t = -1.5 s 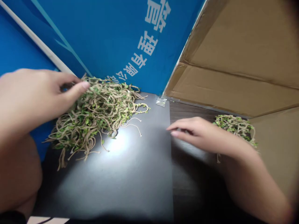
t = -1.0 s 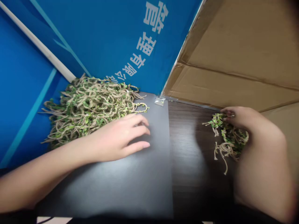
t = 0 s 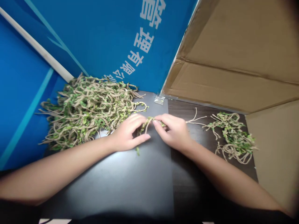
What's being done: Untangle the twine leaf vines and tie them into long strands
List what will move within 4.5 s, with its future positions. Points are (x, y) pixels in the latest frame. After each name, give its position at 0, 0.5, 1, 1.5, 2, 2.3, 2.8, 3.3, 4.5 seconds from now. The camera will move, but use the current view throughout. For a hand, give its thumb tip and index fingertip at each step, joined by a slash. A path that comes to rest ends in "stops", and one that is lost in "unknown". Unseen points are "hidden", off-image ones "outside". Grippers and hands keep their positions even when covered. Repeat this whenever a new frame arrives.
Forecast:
twine vine strand with green leaves: (151, 119) (149, 121) (148, 121) (150, 124) (153, 128) stops
left hand: (149, 136)/(150, 126) (143, 123)/(144, 124) (136, 112)/(136, 113) (133, 110)/(138, 101) (150, 129)/(150, 128) (150, 130)/(150, 130) (149, 130)/(149, 131) (149, 130)/(148, 131) (149, 130)/(152, 126)
right hand: (157, 122)/(154, 122) (155, 123)/(154, 123) (155, 125)/(155, 128) (155, 126)/(157, 130) (155, 130)/(156, 134) (154, 132)/(154, 135) (151, 132)/(153, 132) (153, 131)/(152, 131) (155, 130)/(154, 130)

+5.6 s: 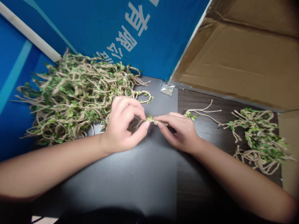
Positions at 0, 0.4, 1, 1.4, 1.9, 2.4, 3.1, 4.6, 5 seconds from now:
twine vine strand with green leaves: (154, 121) (156, 123) (153, 128) (153, 129) (153, 128) stops
left hand: (148, 123)/(145, 120) (152, 127)/(152, 125) (150, 127)/(149, 129) (150, 126)/(150, 130) (151, 126)/(149, 129) (151, 125)/(150, 128) (150, 126)/(149, 129) (150, 124)/(149, 128) (154, 129)/(151, 129)
right hand: (159, 126)/(154, 121) (158, 128)/(154, 120) (157, 130)/(157, 131) (158, 128)/(158, 132) (157, 129)/(155, 129) (160, 126)/(158, 128) stops

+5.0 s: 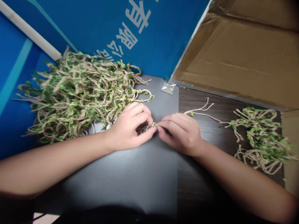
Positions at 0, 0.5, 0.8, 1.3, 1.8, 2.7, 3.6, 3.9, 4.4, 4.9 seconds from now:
left hand: (155, 128)/(151, 127) (154, 122)/(152, 124) (153, 122)/(151, 125) (153, 123)/(151, 126) (153, 124)/(151, 127) (150, 122)/(149, 127) stops
right hand: (159, 128)/(159, 128) (162, 125)/(161, 125) (162, 126)/(158, 127) (157, 130)/(158, 127) (159, 124)/(158, 125) (162, 124)/(160, 122) (159, 126)/(155, 119) (160, 122)/(158, 122) (157, 125)/(153, 119) (163, 118)/(159, 112)

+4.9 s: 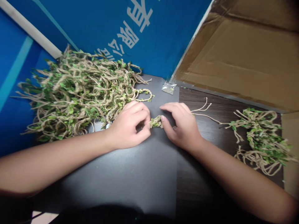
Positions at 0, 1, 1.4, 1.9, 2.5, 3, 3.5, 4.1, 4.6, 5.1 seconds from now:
twine vine strand with green leaves: (156, 122) (159, 121) (155, 119) (156, 120) (158, 121) (158, 128) (157, 123) (164, 114) (161, 111) (160, 106)
left hand: (149, 124)/(148, 128) (148, 126)/(148, 129) (149, 125)/(148, 129) (149, 127)/(147, 131) (149, 133)/(147, 135) (151, 135)/(151, 137) (154, 129)/(149, 131) (152, 121)/(151, 121) (141, 115)/(139, 109) (136, 100)/(135, 96)
right hand: (163, 118)/(159, 111) (168, 114)/(166, 107) (162, 122)/(155, 118) (163, 121)/(158, 118) (162, 119)/(160, 95) (162, 121)/(157, 112) (159, 123)/(158, 124) (179, 109)/(174, 111) (183, 109)/(181, 119) (180, 115)/(179, 120)

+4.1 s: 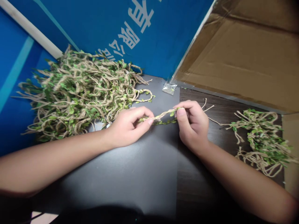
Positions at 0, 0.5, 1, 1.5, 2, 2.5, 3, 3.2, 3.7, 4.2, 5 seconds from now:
twine vine strand with green leaves: (164, 115) (161, 112) (161, 107) (164, 117) (159, 119) (163, 121) (173, 105) (178, 94) (158, 118) (162, 124) (158, 123)
left hand: (152, 122)/(152, 122) (142, 115)/(139, 110) (136, 101)/(136, 97) (145, 118)/(153, 104) (142, 111)/(149, 98) (138, 131)/(153, 134) (136, 103)/(136, 92) (132, 103)/(133, 90) (154, 131)/(158, 127) (154, 132)/(161, 128) (156, 129)/(158, 123)
right hand: (179, 110)/(175, 112) (184, 110)/(182, 120) (181, 115)/(180, 121) (167, 116)/(174, 119) (158, 123)/(161, 120) (158, 124)/(160, 118) (186, 105)/(187, 109) (197, 98)/(195, 102) (160, 127)/(152, 115) (157, 130)/(161, 125) (157, 130)/(160, 126)

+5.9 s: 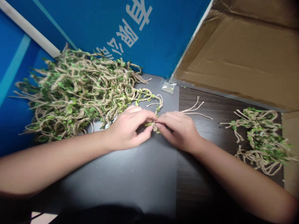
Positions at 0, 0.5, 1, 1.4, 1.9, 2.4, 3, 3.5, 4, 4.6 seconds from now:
left hand: (152, 127)/(156, 121) (152, 129)/(153, 123) (153, 129)/(152, 128) (151, 127)/(151, 129) (150, 126)/(149, 129) (150, 126)/(148, 129) stops
right hand: (157, 126)/(154, 124) (158, 129)/(156, 130) (160, 130)/(158, 132) (158, 131)/(157, 130) (156, 130)/(155, 130) (156, 129)/(157, 131) (158, 128)/(158, 130) (155, 129)/(156, 126) (156, 129)/(156, 128) (158, 127)/(158, 128)

